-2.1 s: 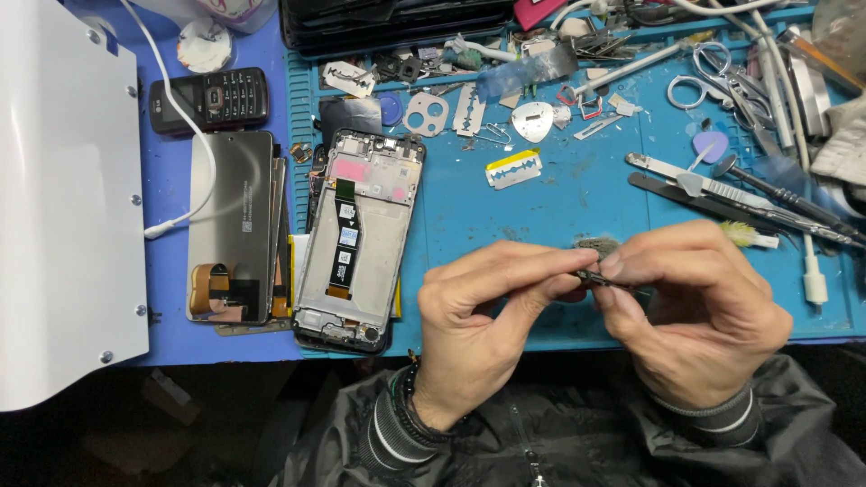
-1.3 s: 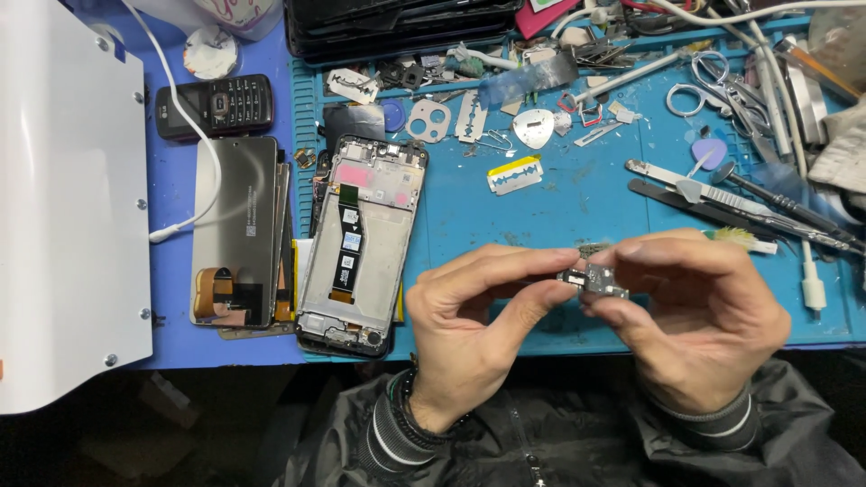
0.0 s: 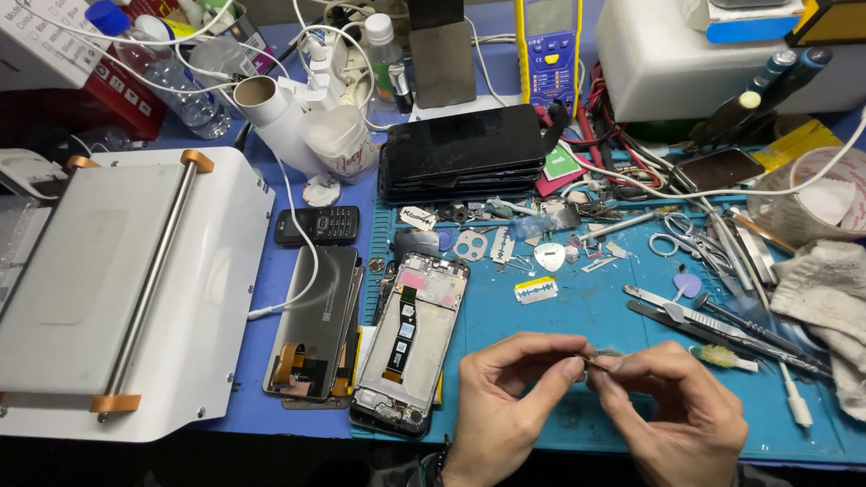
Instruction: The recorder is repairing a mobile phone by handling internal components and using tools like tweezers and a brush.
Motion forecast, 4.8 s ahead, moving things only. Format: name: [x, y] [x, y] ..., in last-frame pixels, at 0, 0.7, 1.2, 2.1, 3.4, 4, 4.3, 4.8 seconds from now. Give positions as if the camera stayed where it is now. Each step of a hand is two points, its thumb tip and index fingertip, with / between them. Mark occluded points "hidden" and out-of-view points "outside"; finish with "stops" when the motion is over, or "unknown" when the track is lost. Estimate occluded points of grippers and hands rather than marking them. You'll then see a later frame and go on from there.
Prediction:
small black circuit board: [590, 361] [590, 358] [607, 353] [578, 349] [574, 353] [581, 346] [591, 342] [580, 354]
left hand: [575, 364]/[581, 343] [571, 363]/[583, 342] [553, 346]/[556, 324] [558, 349]/[554, 325] [559, 352]/[556, 326] [558, 367]/[568, 334] [567, 375]/[576, 346] [553, 347]/[557, 330]
right hand: [599, 378]/[620, 359] [608, 372]/[617, 346] [615, 361]/[627, 344] [594, 363]/[604, 340] [585, 372]/[596, 348] [593, 362]/[605, 341] [601, 359]/[611, 340] [595, 365]/[615, 344]

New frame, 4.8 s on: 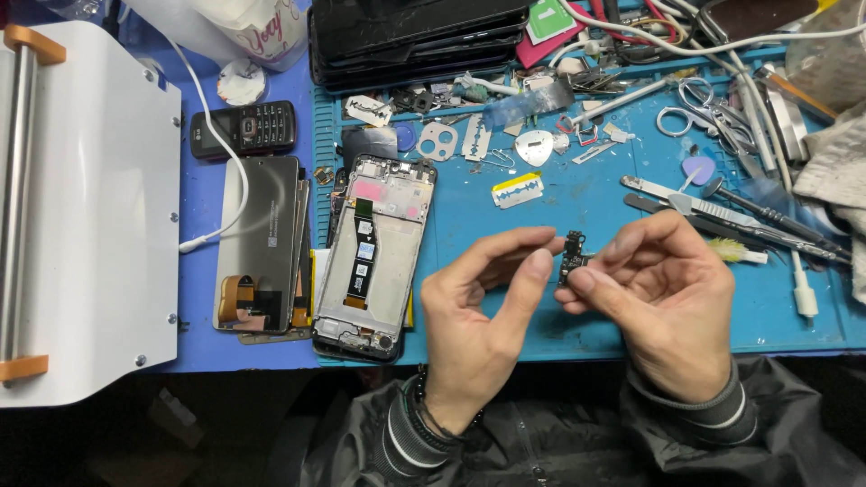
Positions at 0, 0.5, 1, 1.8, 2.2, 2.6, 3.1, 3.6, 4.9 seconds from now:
small black circuit board: [572, 258] [561, 273] [559, 275] [549, 279] [551, 276] [582, 272] [561, 284] stops
open phone frame with black flex cable: [374, 254] [374, 254] [374, 254] [374, 254] [374, 254] [374, 254] [397, 233] [395, 224] [395, 239]
left hand: [541, 259]/[545, 237] [552, 260]/[552, 262] [545, 267]/[543, 266] [528, 274]/[525, 274] [536, 311]/[504, 253] [417, 289]/[324, 231] [426, 273]/[363, 200] [432, 270]/[353, 196] [433, 262]/[315, 166]
right hand: [590, 270]/[616, 245] [574, 290]/[603, 263] [571, 286]/[582, 268] [566, 266]/[586, 244] [572, 271]/[591, 250] [585, 284]/[599, 261] [568, 299]/[577, 275] [571, 297]/[580, 272] [569, 292]/[578, 268]

